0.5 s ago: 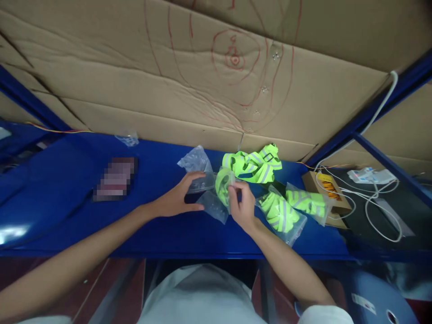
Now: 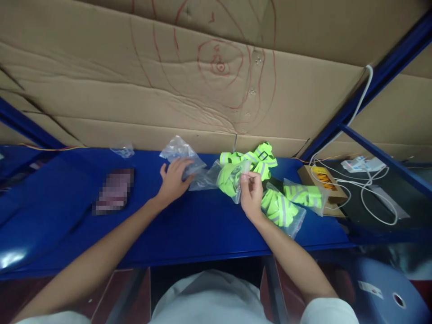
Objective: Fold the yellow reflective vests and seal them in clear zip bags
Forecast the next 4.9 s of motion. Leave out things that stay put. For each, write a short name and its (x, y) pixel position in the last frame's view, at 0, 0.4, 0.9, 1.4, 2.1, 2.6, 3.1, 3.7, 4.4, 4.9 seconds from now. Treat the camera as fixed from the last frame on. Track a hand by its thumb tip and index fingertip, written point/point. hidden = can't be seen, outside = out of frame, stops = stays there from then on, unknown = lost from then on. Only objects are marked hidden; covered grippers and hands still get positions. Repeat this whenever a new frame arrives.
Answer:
yellow reflective vest: (231, 179) (218, 182) (209, 189) (207, 188) (207, 190) (210, 184) (209, 185) (209, 186) (209, 189) (211, 190)
clear zip bag: (234, 180) (223, 184) (206, 194) (204, 193) (205, 195) (208, 189) (208, 190) (209, 190) (210, 193) (213, 192)
crumpled clear zip bag: (181, 155) (185, 167) (186, 165) (172, 161) (169, 156) (143, 182) stops
left hand: (193, 174)/(194, 163) (190, 177)/(190, 165) (200, 194)/(205, 181) (198, 190)/(199, 169) (181, 167)/(175, 152) (213, 203)/(206, 199) (210, 202)/(210, 201) (209, 204)/(205, 209) (206, 199)/(208, 200) (197, 180)/(205, 175)
right hand: (244, 178)/(243, 177) (233, 178)/(234, 180) (206, 204)/(212, 202) (208, 200)/(211, 200) (212, 198)/(214, 198) (209, 197)/(215, 197) (210, 199)/(214, 197) (215, 201)/(218, 204) (223, 190)/(226, 183) (235, 180)/(242, 183)

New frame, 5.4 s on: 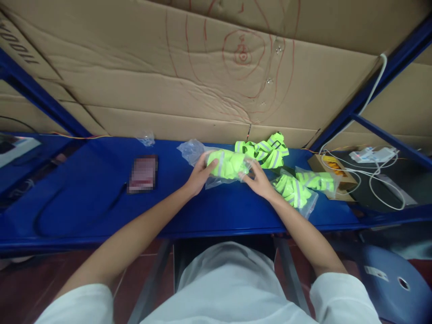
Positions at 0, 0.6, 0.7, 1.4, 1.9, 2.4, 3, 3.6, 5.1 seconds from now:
yellow reflective vest: (227, 165) (235, 171) (236, 174) (270, 142) (245, 142) stops
clear zip bag: (227, 167) (235, 171) (235, 175) (180, 127) (223, 143) stops
bagged yellow reflective vest: (294, 192) (294, 192) (294, 192) (294, 192) (294, 192) (292, 188) (249, 184) (246, 202) (246, 215)
left hand: (218, 160)/(217, 153) (229, 174)/(229, 160) (230, 176)/(231, 162) (168, 130)/(169, 128) (222, 173)/(227, 156) (243, 205)/(254, 198) (235, 185)/(236, 160) (262, 234)/(256, 224) (268, 242)/(279, 240)
right hand: (240, 174)/(241, 161) (239, 183)/(236, 169) (239, 183)/(236, 167) (273, 147)/(264, 143) (254, 166)/(246, 167) (280, 193)/(287, 179) (274, 201)/(279, 186) (260, 218)/(263, 221) (268, 215)/(263, 212)

